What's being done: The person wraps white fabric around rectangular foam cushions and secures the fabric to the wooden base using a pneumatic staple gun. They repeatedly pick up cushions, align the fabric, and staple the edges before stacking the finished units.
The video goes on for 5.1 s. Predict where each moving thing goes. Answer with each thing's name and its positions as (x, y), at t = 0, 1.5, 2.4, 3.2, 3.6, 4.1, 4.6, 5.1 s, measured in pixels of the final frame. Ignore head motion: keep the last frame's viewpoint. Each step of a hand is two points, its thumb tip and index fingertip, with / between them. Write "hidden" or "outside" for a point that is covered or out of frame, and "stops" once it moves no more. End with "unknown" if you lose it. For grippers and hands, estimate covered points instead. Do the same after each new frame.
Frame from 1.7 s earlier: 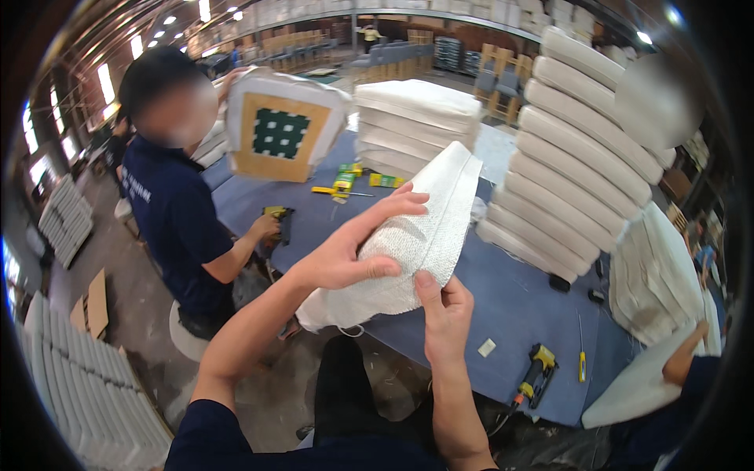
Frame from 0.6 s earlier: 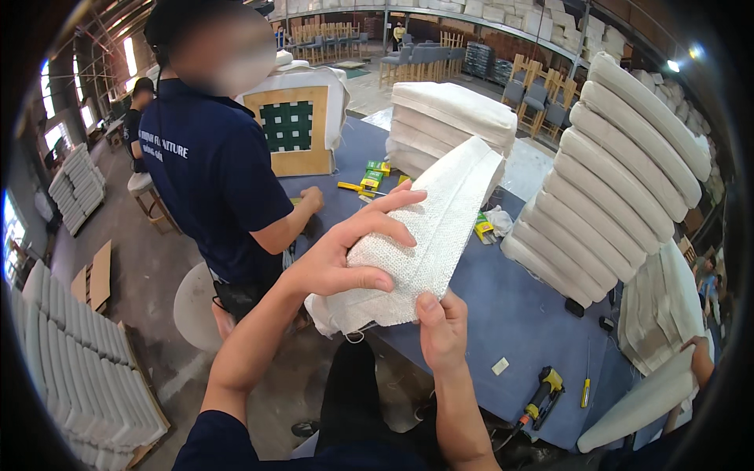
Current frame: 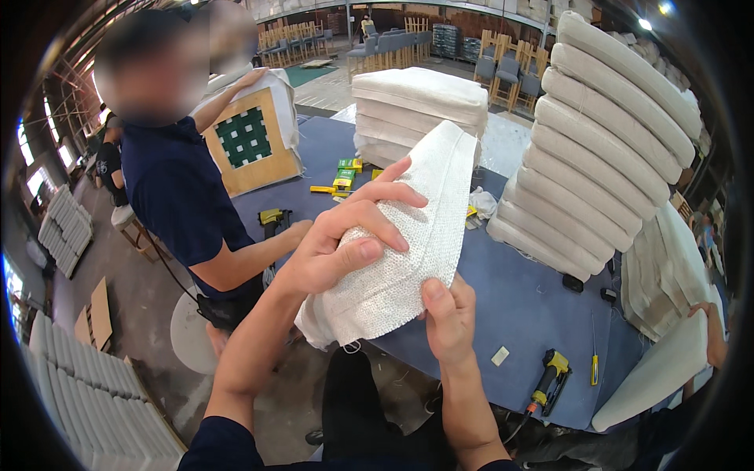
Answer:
white fabric-covered seat cushion: (395, 241) (337, 259) (335, 204) (320, 192) (343, 181) (365, 233) (361, 331) (369, 336)
yellow and black pneumatic staple gun: (551, 379) (551, 379) (558, 363) (338, 241) (355, 248) (527, 364) (580, 382) (580, 382)
left hand: (377, 258)/(398, 257) (318, 330)/(271, 269) (299, 176)/(288, 147) (280, 220)/(282, 169) (297, 223)/(296, 170) (269, 328)/(233, 289) (301, 425)/(278, 394) (294, 379)/(291, 378)
right hand: (433, 280)/(405, 282) (322, 330)/(318, 317) (551, 371)/(573, 361) (341, 267)/(339, 231) (353, 268)/(351, 239) (511, 377)/(528, 357) (503, 345)/(499, 341) (471, 347)/(470, 345)

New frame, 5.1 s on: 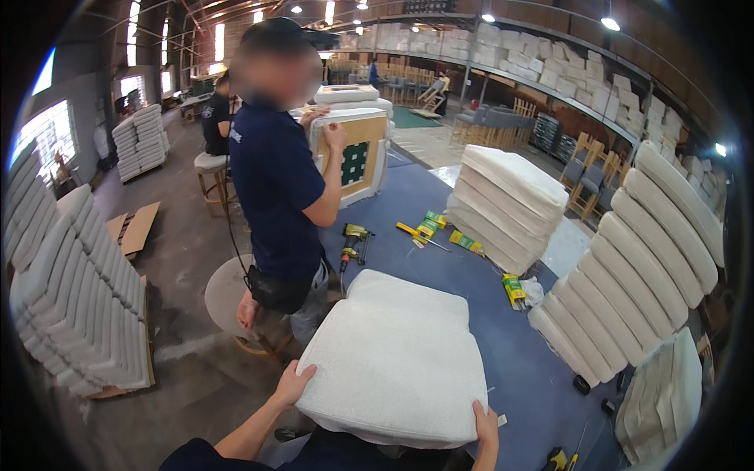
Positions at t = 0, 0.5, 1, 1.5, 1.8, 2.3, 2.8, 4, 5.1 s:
white fabric-covered seat cushion: (398, 359) (444, 340) (457, 344) (453, 341) (450, 337) (441, 336) (485, 338) (487, 306) (471, 274)
left hand: (317, 366)/(312, 366) (420, 352)/(430, 329) (446, 431)/(479, 422) (421, 430)/(442, 428) (431, 440)/(441, 432) (432, 441)/(435, 435) (507, 409)/(515, 404) (467, 330)/(480, 317) (463, 300)/(460, 258)
right hand: (477, 402)/(475, 403) (488, 417)/(486, 422) (458, 437)/(447, 433) (429, 427)/(419, 420) (435, 432)/(429, 419) (433, 430)/(427, 419) (515, 413)/(508, 390) (501, 341)/(488, 317) (454, 315)/(451, 324)

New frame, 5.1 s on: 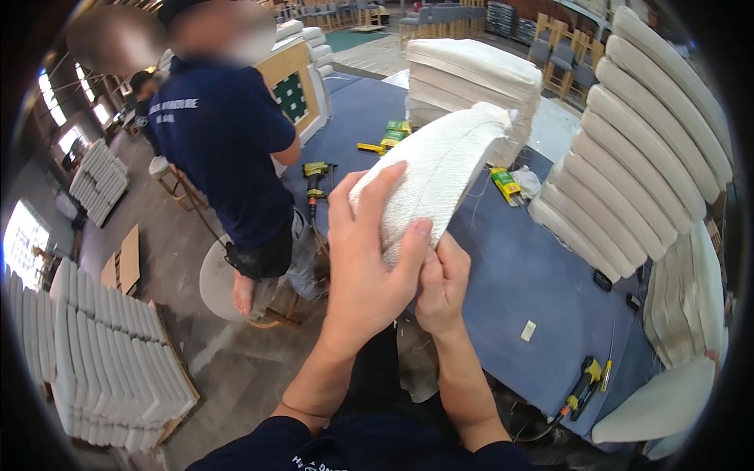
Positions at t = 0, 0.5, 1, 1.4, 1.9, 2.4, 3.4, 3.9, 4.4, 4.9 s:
white fabric-covered seat cushion: (424, 188) (408, 189) (410, 197) (426, 194) (447, 185) (457, 252) (426, 307) (461, 286) (453, 283) (448, 279)
yellow and black pneumatic staple gun: (586, 385) (586, 385) (589, 332) (496, 276) (508, 264) (539, 372) (602, 392) stops
left hand: (420, 229)/(399, 172) (359, 148)/(353, 125) (366, 166)/(354, 128) (388, 197)/(386, 152) (387, 213)/(398, 159) (348, 283)/(342, 239) (266, 282)/(282, 242) (374, 306)/(374, 287) (345, 293)/(352, 296) (354, 296)/(360, 298)
right hand: (417, 249)/(419, 258) (564, 368)/(587, 363) (580, 323)/(590, 319) (449, 280)/(457, 244) (445, 276)/(450, 244) (515, 370)/(532, 351) (503, 398)/(495, 381) (437, 393)/(440, 383) (502, 338)/(509, 326) (507, 338)/(520, 324)

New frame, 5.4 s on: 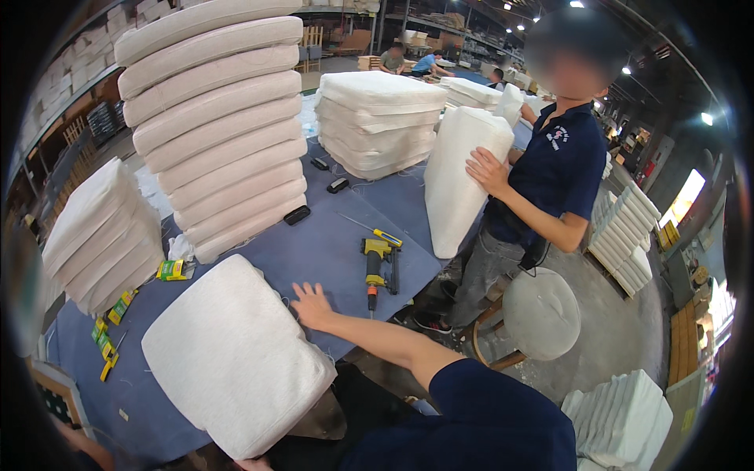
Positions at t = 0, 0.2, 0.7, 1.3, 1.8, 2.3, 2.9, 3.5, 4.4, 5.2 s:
white fabric-covered seat cushion: (236, 353) (249, 345) (254, 345) (254, 355) (254, 355) (250, 356) (244, 343) (143, 380) (130, 424) (126, 434)
left hand: (241, 425)/(245, 422) (237, 429)/(238, 427) (243, 425)/(243, 421) (284, 388)/(272, 369) (351, 384)/(347, 360) (350, 385)/(347, 378) (311, 375)/(308, 346) (184, 445)/(168, 424) outside/(152, 461) (186, 470)/outside
right hand: (326, 312)/(319, 300) (281, 313)/(277, 294) (268, 329)/(262, 307) (357, 359)/(350, 363) (355, 363)/(342, 369) (350, 367)/(330, 372) (331, 334)/(302, 337) (200, 426)/(206, 412) (181, 450)/(180, 451) (183, 470)/(193, 464)

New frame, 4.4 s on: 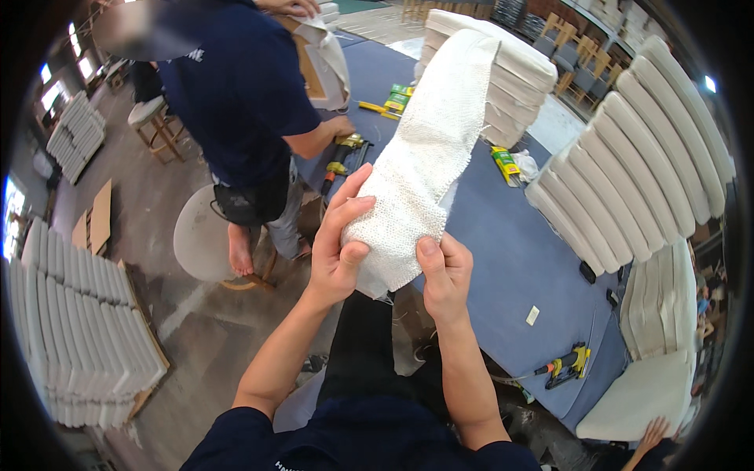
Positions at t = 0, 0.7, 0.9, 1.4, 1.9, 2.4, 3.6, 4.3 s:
white fabric-covered seat cushion: (424, 165) (389, 156) (388, 155) (406, 171) (418, 184) (415, 185) (406, 146) (418, 152)
yellow and black pneumatic staple gun: (567, 365) (567, 365) (567, 365) (567, 365) (567, 365) (567, 365) (595, 368) (432, 295)
small flat pale scraper: (533, 316) (533, 316) (533, 316) (538, 319) (438, 267) (400, 257) (496, 306) hidden
left hand: (360, 252)/(376, 200) (391, 251)/(314, 196) (391, 246)/(311, 197) (425, 248)/(339, 198) (431, 260)/(346, 200) (435, 266)/(366, 209) (369, 230)/(348, 193) (373, 251)/(372, 213)
right hand: (425, 242)/(405, 234) (384, 245)/(386, 251) (408, 253)/(403, 240) (534, 318)/(546, 314) (451, 273)/(451, 256) (425, 272)/(416, 256) (585, 366)/(596, 364) (441, 288)/(433, 261)

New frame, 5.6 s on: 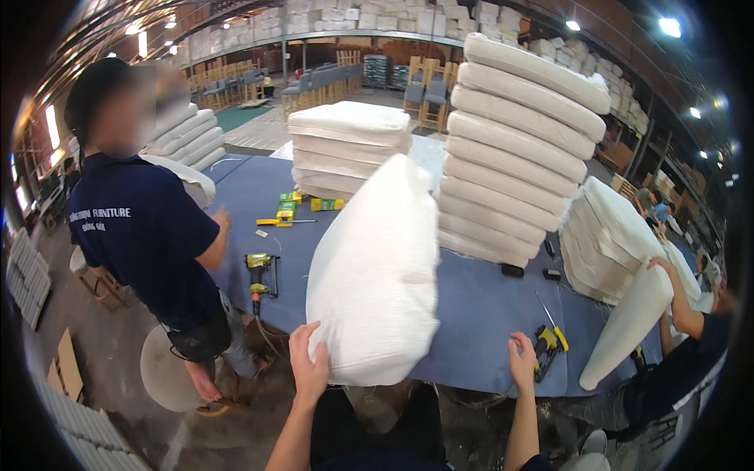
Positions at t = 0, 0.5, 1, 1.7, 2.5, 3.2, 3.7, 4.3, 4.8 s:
white fabric-covered seat cushion: (377, 277) (407, 315) (399, 325) (409, 334) (403, 332) (407, 294) (352, 273) (356, 274) (351, 269)
left hand: (320, 344)/(310, 326) (348, 342)/(353, 349) (429, 427)/(435, 410) (455, 401)/(477, 380) (456, 400)/(461, 392) (465, 342)/(474, 322) (363, 316)/(367, 283) (362, 307)/(365, 292) (346, 297)/(348, 286)
right hand: (511, 344)/(514, 336) (474, 324)/(485, 325) (465, 293)/(474, 283) (466, 399)/(452, 399) (458, 390)/(450, 381) (500, 333)/(475, 315) (390, 295)/(378, 297) (400, 296)/(381, 281) (377, 296)/(364, 288)

